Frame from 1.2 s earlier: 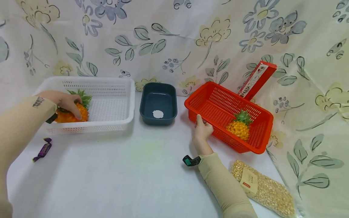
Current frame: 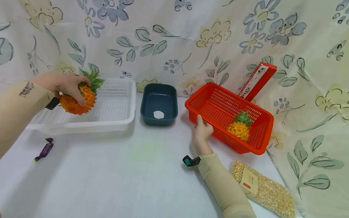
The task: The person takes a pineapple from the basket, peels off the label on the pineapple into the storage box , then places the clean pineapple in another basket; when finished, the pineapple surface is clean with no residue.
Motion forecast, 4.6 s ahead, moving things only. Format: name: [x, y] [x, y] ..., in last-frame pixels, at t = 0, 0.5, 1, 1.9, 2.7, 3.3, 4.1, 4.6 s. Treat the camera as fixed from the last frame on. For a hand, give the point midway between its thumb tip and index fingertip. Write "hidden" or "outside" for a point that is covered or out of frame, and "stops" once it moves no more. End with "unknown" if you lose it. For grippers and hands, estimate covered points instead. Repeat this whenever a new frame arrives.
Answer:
orange pineapple with large leafy crown: [80, 97] [101, 90] [129, 103] [149, 144] [151, 151] [151, 152] [151, 149] [149, 148]
left hand: [87, 95] [106, 90] [129, 107] [145, 151] [148, 158] [148, 159] [151, 150] [135, 146]
right hand: [200, 116] [200, 117] [200, 116] [200, 118] [199, 118] [176, 128] [171, 140] [171, 141]

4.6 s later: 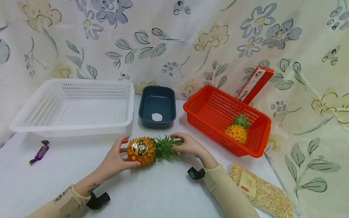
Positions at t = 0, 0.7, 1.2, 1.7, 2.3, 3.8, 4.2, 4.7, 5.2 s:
orange pineapple with large leafy crown: [147, 150] [151, 143] [154, 137] stops
round black and gold label: [140, 148] [140, 148] [140, 148] [140, 148] [140, 148] [148, 130] [148, 130] [152, 116] [159, 96]
left hand: [134, 148] [139, 143] [143, 136] stops
right hand: [170, 143] [172, 141] [174, 137] [178, 134] [171, 116] [150, 125] [152, 127] [156, 114] [165, 95]

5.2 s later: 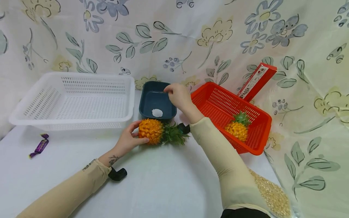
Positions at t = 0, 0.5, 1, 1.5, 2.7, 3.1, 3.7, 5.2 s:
orange pineapple with large leafy crown: [156, 132] [156, 132] [156, 132] [156, 132] [156, 131] [156, 132] [156, 132] [158, 145]
round black and gold label: [160, 92] [166, 112] stops
left hand: [145, 130] [144, 130] [144, 130] [144, 130] [113, 133] [88, 128] [73, 123] [73, 123]
right hand: [166, 91] [167, 89] [163, 92] [152, 109] [149, 131] [148, 131] [146, 131] [155, 149]

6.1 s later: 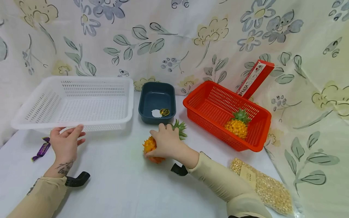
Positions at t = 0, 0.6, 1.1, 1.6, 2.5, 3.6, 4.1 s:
orange pineapple with large leafy crown: [158, 146] [159, 145] [159, 145] [160, 147] [160, 143] [214, 93] [215, 102]
right hand: [146, 145] [150, 146] [150, 147] [152, 150] [154, 148] [208, 94] [209, 101]

